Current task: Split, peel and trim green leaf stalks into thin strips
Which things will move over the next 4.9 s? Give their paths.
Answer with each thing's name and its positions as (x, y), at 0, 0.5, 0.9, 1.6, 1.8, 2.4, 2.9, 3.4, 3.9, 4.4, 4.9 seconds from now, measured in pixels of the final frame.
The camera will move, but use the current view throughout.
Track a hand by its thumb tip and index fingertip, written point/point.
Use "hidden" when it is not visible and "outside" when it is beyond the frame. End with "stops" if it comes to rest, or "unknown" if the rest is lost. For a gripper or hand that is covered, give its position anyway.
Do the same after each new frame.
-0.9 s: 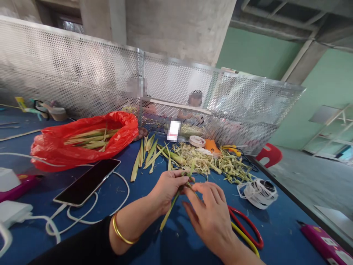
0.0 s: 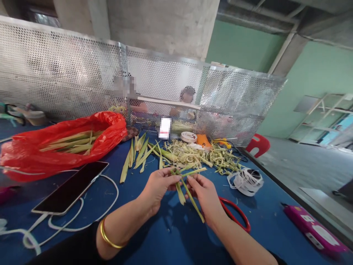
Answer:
knotted green leaf strips: (180, 180) (175, 176) (186, 182) (181, 178) (180, 176) (182, 180) (186, 181) (190, 186) (184, 192) (181, 185) (183, 185)
left hand: (183, 176)/(182, 171) (180, 180)/(180, 175) (189, 188)/(191, 182) (180, 175)/(177, 169) (181, 175)/(177, 172) (184, 180)/(180, 177) (185, 184)/(185, 184) (184, 188)/(190, 189) (184, 200)/(178, 204) (187, 191)/(184, 192) (189, 187)/(186, 192)
right hand: (187, 176)/(188, 183) (186, 186)/(180, 184) (191, 174)/(194, 183) (190, 186)/(181, 188) (187, 189)/(181, 184) (195, 176)/(194, 182) (191, 180)/(191, 181) (192, 176)/(190, 183) (188, 150)/(189, 159) (188, 157)/(186, 149) (182, 170)/(186, 180)

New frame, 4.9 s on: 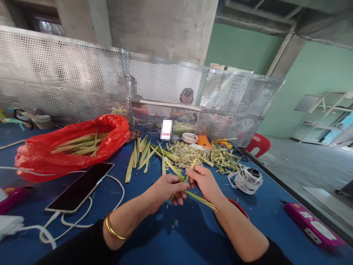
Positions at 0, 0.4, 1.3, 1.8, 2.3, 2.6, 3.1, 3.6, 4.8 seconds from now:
knotted green leaf strips: (185, 183) (171, 169) (172, 166) (173, 169) (173, 169) (182, 177) (183, 179) (187, 193) (183, 190)
left hand: (191, 184)/(188, 190) (178, 166)/(176, 172) (178, 168)/(177, 165) (180, 170)/(180, 169) (175, 163)/(176, 167) (186, 172)/(186, 180) (185, 171)/(185, 188) (195, 188)/(188, 202) (191, 191)/(188, 198)
right hand: (184, 169)/(188, 178) (203, 160)/(200, 167) (181, 172)/(181, 180) (189, 167)/(188, 170) (199, 160)/(196, 163) (189, 168)/(188, 177) (191, 166)/(193, 175) (184, 175)/(187, 183) (187, 173)/(184, 163)

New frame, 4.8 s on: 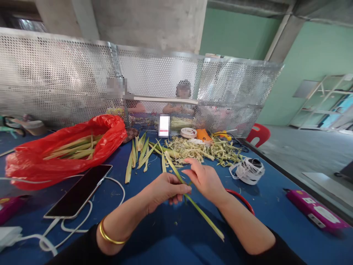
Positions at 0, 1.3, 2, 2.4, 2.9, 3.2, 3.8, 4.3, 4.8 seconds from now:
knotted green leaf strips: (184, 187) (178, 172) (176, 166) (176, 167) (183, 175) (183, 179) stops
left hand: (192, 188)/(190, 195) (182, 172)/(180, 168) (178, 163)/(180, 167) (182, 169)/(181, 174) (187, 178)/(187, 174) (191, 180)/(189, 181) (192, 186)/(189, 189) (189, 175)/(191, 182) (189, 179)/(189, 182)
right hand: (187, 169)/(183, 160) (177, 179)/(177, 196) (188, 174)/(187, 176) (188, 183)/(186, 189) (192, 164)/(189, 170) (190, 165)/(188, 173) (192, 167)/(190, 176) (194, 163)/(192, 171) (194, 164)/(191, 172)

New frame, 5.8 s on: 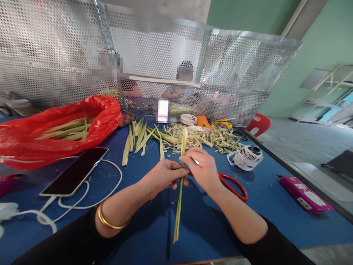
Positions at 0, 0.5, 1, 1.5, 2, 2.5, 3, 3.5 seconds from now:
knotted green leaf strips: (183, 169) (178, 160) (174, 153) (177, 156) (175, 159) (177, 157) (172, 151) (170, 151)
left hand: (191, 169)/(189, 181) (184, 156)/(186, 163) (178, 150)/(180, 152) (184, 156)/(182, 150) (181, 157)/(181, 153) (183, 155)/(184, 152) (173, 145)/(178, 150) (176, 151)/(176, 153)
right hand: (185, 155)/(184, 161) (191, 148)/(187, 154) (205, 146)/(201, 146) (174, 166)/(169, 173) (174, 173)/(168, 177) (174, 168)/(172, 178) (184, 161)/(184, 159) (181, 165)/(183, 175)

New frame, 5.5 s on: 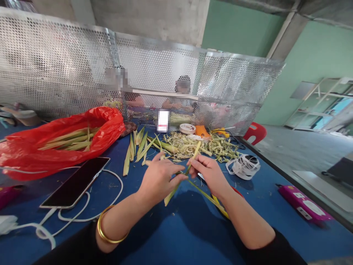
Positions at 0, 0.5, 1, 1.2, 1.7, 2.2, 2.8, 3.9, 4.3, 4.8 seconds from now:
knotted green leaf strips: (186, 174) (179, 166) (180, 171) (182, 174) (186, 180) (186, 177) (183, 182) (176, 169) (176, 168) (180, 177)
left hand: (186, 176)/(187, 172) (179, 165)/(178, 161) (185, 168)/(183, 168) (185, 171)/(185, 172) (192, 183)/(194, 182) (192, 178)/(192, 180) (189, 176)/(186, 188) (181, 168)/(181, 168) (180, 165)/(180, 169) (187, 175)/(187, 178)
right hand: (190, 160)/(188, 166) (182, 169)/(182, 169) (183, 171)/(184, 179) (187, 163)/(188, 170) (187, 164)/(188, 171) (186, 163)/(188, 172) (199, 155)/(198, 159) (181, 179)/(173, 170) (178, 182)/(169, 176) (182, 174)/(177, 166)

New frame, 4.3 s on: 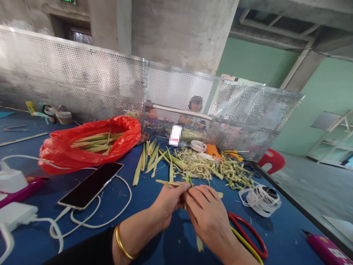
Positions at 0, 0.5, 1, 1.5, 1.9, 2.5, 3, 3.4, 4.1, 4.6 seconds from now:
knotted green leaf strips: (189, 186) (193, 197) (194, 195) (189, 191) (187, 189) (195, 190) (191, 187) (193, 190) (191, 187) (190, 184)
left hand: (193, 184)/(193, 189) (201, 197)/(200, 201) (199, 195)/(200, 201) (190, 188)/(196, 185) (193, 186)/(192, 185) (201, 197)/(200, 193) (190, 183)/(188, 182) (195, 193)/(194, 189) (194, 188)/(189, 183) (189, 185)/(187, 182)
right hand: (189, 203)/(180, 195) (195, 195)/(191, 185) (204, 193)/(205, 196) (201, 193)/(192, 191) (193, 200)/(186, 198) (199, 188)/(204, 199) (200, 194)/(197, 190) (202, 184)/(199, 188) (201, 184)/(199, 186) (203, 184)/(202, 183)

